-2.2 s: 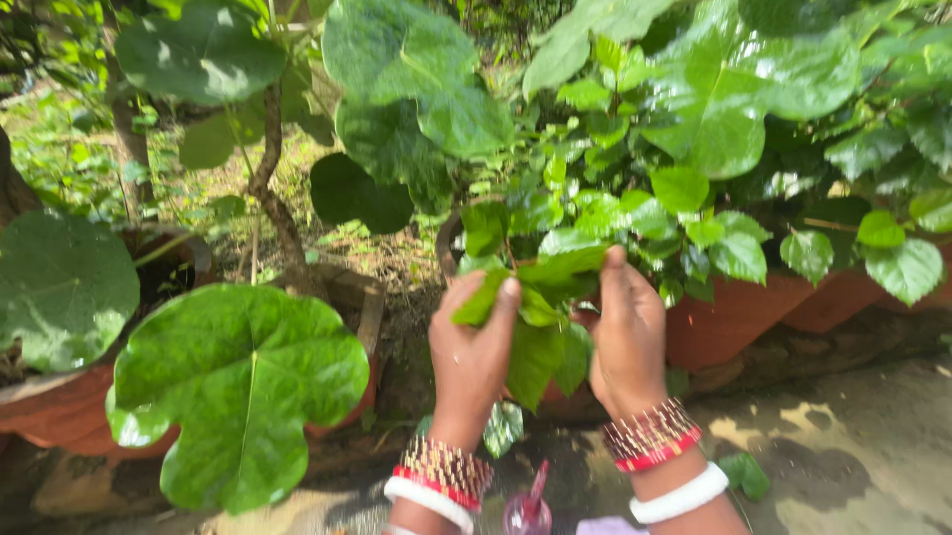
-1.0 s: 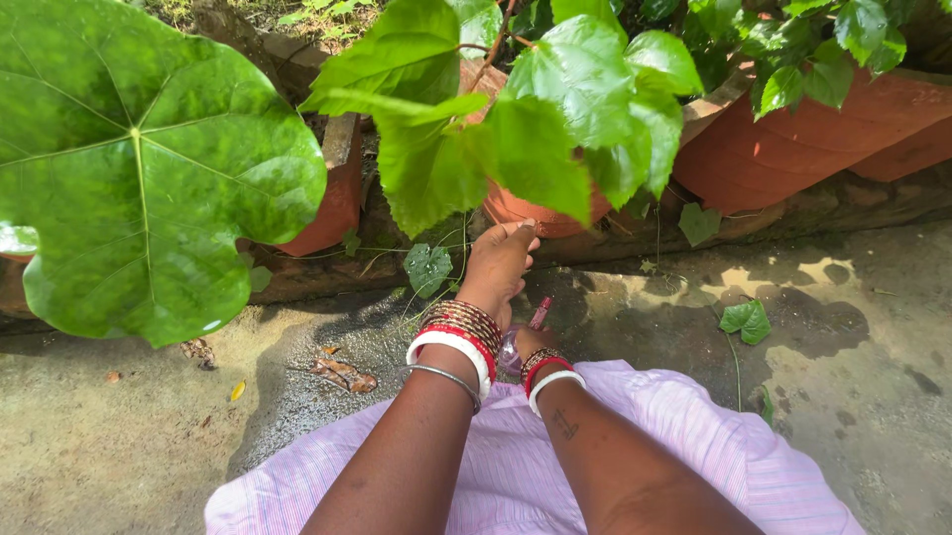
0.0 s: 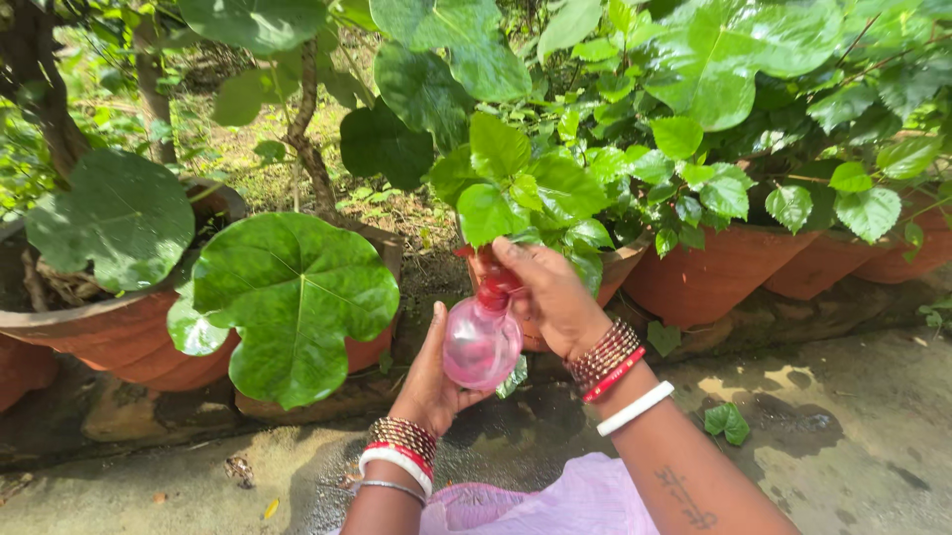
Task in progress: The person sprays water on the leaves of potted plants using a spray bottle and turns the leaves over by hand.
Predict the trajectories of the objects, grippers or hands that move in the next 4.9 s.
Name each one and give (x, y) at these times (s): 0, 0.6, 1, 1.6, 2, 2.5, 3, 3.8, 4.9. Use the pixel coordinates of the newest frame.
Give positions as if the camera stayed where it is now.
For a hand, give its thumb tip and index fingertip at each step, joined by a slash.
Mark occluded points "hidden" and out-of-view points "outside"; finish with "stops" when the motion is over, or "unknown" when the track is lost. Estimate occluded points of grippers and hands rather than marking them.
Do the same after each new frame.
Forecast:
pink spray bottle with red trigger: (483, 324) (545, 329) (704, 288) (645, 278) (601, 274) (595, 272) (547, 264) (381, 0) outside
left hand: (435, 309)/(481, 320) (506, 297)/(552, 315) (595, 281)/(595, 277) (550, 197)/(551, 192) (505, 223)/(456, 173) (480, 214)/(446, 181) (313, 129)/(213, 83) outside outside
right hand: (500, 247)/(481, 264) (510, 310)/(540, 224) (698, 257)/(722, 172) (614, 254)/(598, 189) (567, 240)/(552, 185) (581, 235)/(584, 165) (521, 228)/(500, 151) outside outside

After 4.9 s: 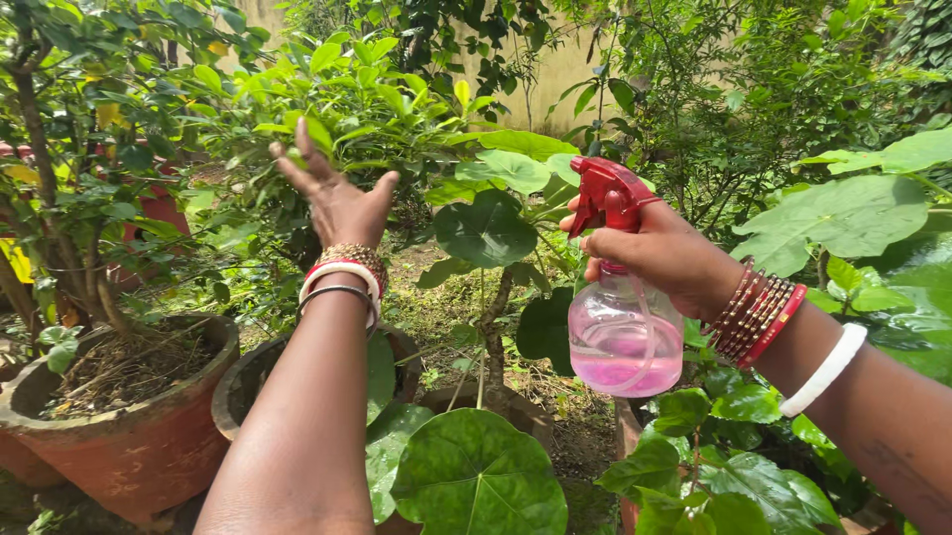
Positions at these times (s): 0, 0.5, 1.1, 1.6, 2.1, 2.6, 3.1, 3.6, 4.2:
pink spray bottle with red trigger: (622, 300) (596, 312) (659, 337) outside hidden hidden hidden hidden hidden
left hand: (391, 180)/(295, 121) (430, 215)/(418, 203) (447, 202)/(400, 179) (666, 219)/(614, 189) outside outside outside outside outside
right hand: (589, 243)/(572, 175) (550, 262)/(525, 206) (608, 281)/(573, 202) outside/(942, 273) outside unknown

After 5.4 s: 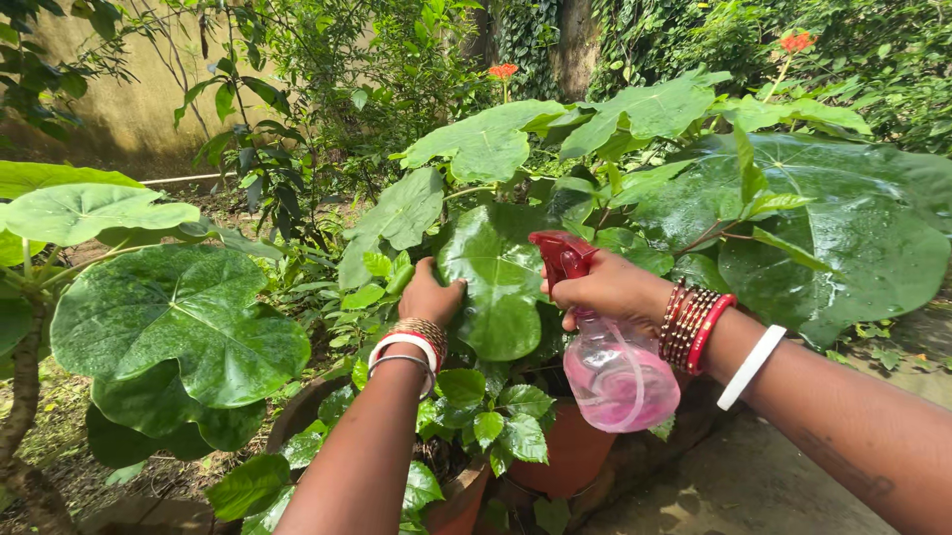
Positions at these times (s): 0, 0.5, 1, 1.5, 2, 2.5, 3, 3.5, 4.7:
pink spray bottle with red trigger: (610, 351) (578, 356) (539, 369) (437, 366) (247, 345) (186, 338) (184, 336) (175, 369) (304, 312)
left hand: (463, 282)/(428, 260) (406, 256)/(355, 232) (395, 257)/(385, 259) (193, 240)/(113, 214) (13, 275)/outside (13, 226)/outside (32, 279)/outside outside (60, 244)/outside
right hand: (552, 297)/(541, 280) (501, 307)/(478, 278) (467, 322)/(446, 297) (366, 313)/(341, 286) (152, 288)/(128, 257) (77, 291)/(87, 286) (71, 288)/(78, 279) (47, 335)/(49, 325) (206, 267)/(202, 250)

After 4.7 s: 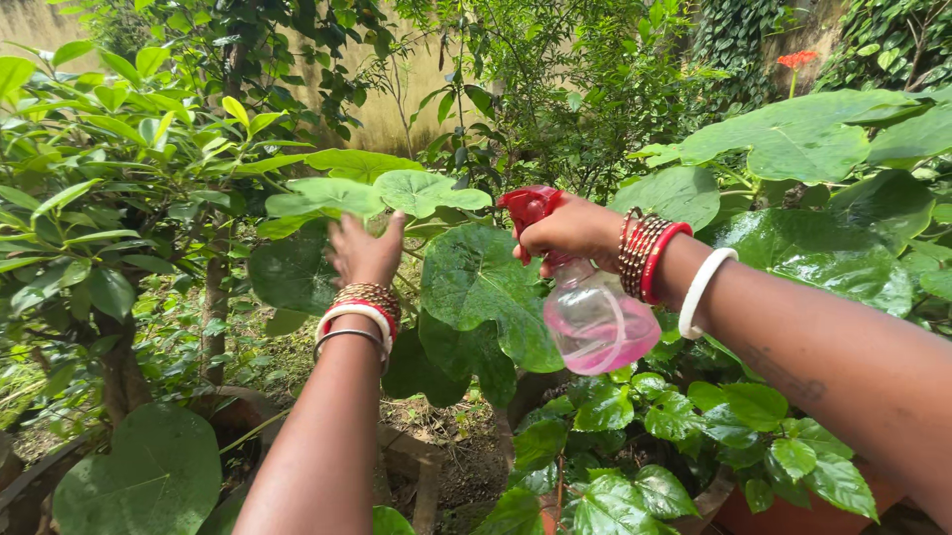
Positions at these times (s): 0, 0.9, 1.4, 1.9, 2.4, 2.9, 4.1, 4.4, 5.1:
pink spray bottle with red trigger: (589, 297) (622, 330) (834, 403) outside outside outside (903, 511) (887, 528) outside
left hand: (404, 218)/(346, 213) (488, 234)/(455, 236) (619, 290)/(563, 245) (816, 368)/(728, 316) outside (919, 352)/outside (641, 353)/(627, 358) (611, 368)/(597, 371) (336, 492)/(288, 477)
right hand: (519, 246)/(509, 232) (561, 275)/(562, 264) (729, 324)/(714, 304) outside/(935, 348) outside outside/(944, 315) (769, 419)/(750, 402) (763, 431)/(720, 394) outside

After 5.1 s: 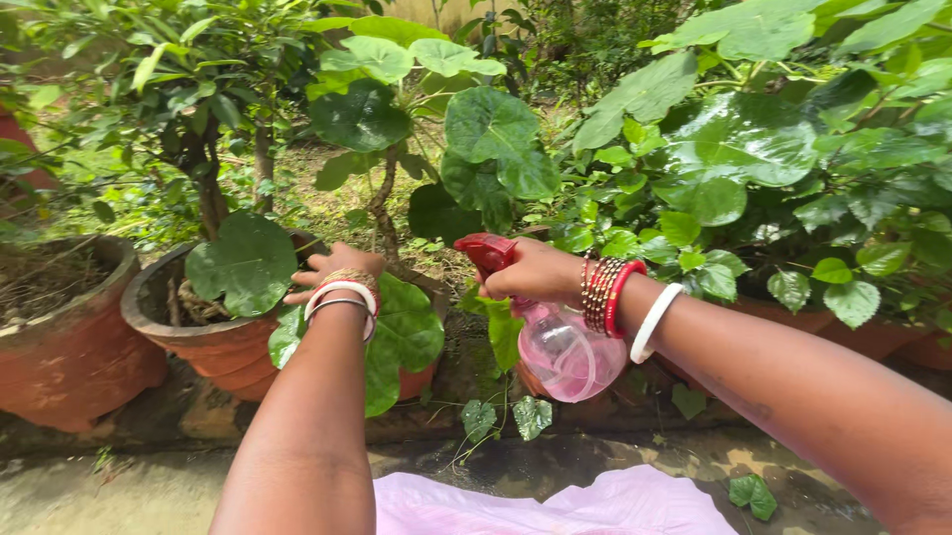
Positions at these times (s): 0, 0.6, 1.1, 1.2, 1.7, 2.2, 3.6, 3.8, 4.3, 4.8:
pink spray bottle with red trigger: (558, 333) (488, 341) (419, 337) (407, 334) (387, 329) (523, 310) (855, 351) (899, 361) outside outside
left hand: (376, 265)/(342, 256) (314, 285)/(311, 291) (261, 289)/(216, 318) (256, 283)/(212, 315) (278, 267)/(277, 281) (380, 248)/(367, 256) (685, 281)/(646, 224) (720, 279)/(688, 217) (831, 314)/(878, 264) (826, 295)/(843, 274)
right hand: (481, 293)/(474, 285) (417, 307)/(416, 297) (354, 307)/(352, 303) (343, 304)/(343, 301) (325, 292)/(332, 290) (463, 272)/(460, 262) (804, 275)/(796, 269) (853, 279)/(842, 273) outside outside

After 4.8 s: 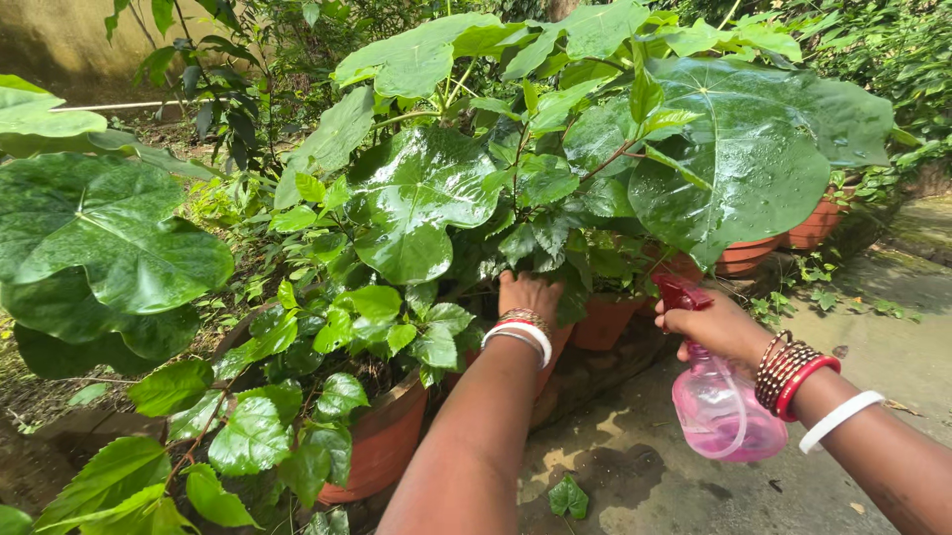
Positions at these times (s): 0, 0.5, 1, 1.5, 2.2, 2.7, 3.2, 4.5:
pink spray bottle with red trigger: (720, 386) (684, 372) (575, 346) (501, 338) (490, 345) (550, 337) (550, 379) outside
left hand: (549, 314)/(557, 289) (513, 336)/(542, 292) (433, 291)/(455, 244) (385, 283)/(361, 242) (388, 314)/(354, 260) (397, 331)/(367, 272) (373, 386)/(367, 351) (203, 482)/(181, 454)
right hand: (668, 320)/(660, 315) (631, 303)/(630, 307) (506, 278)/(498, 267) (433, 272)/(422, 254) (415, 288)/(422, 289) (492, 271)/(493, 272) (464, 319)/(451, 284) (234, 463)/(248, 462)

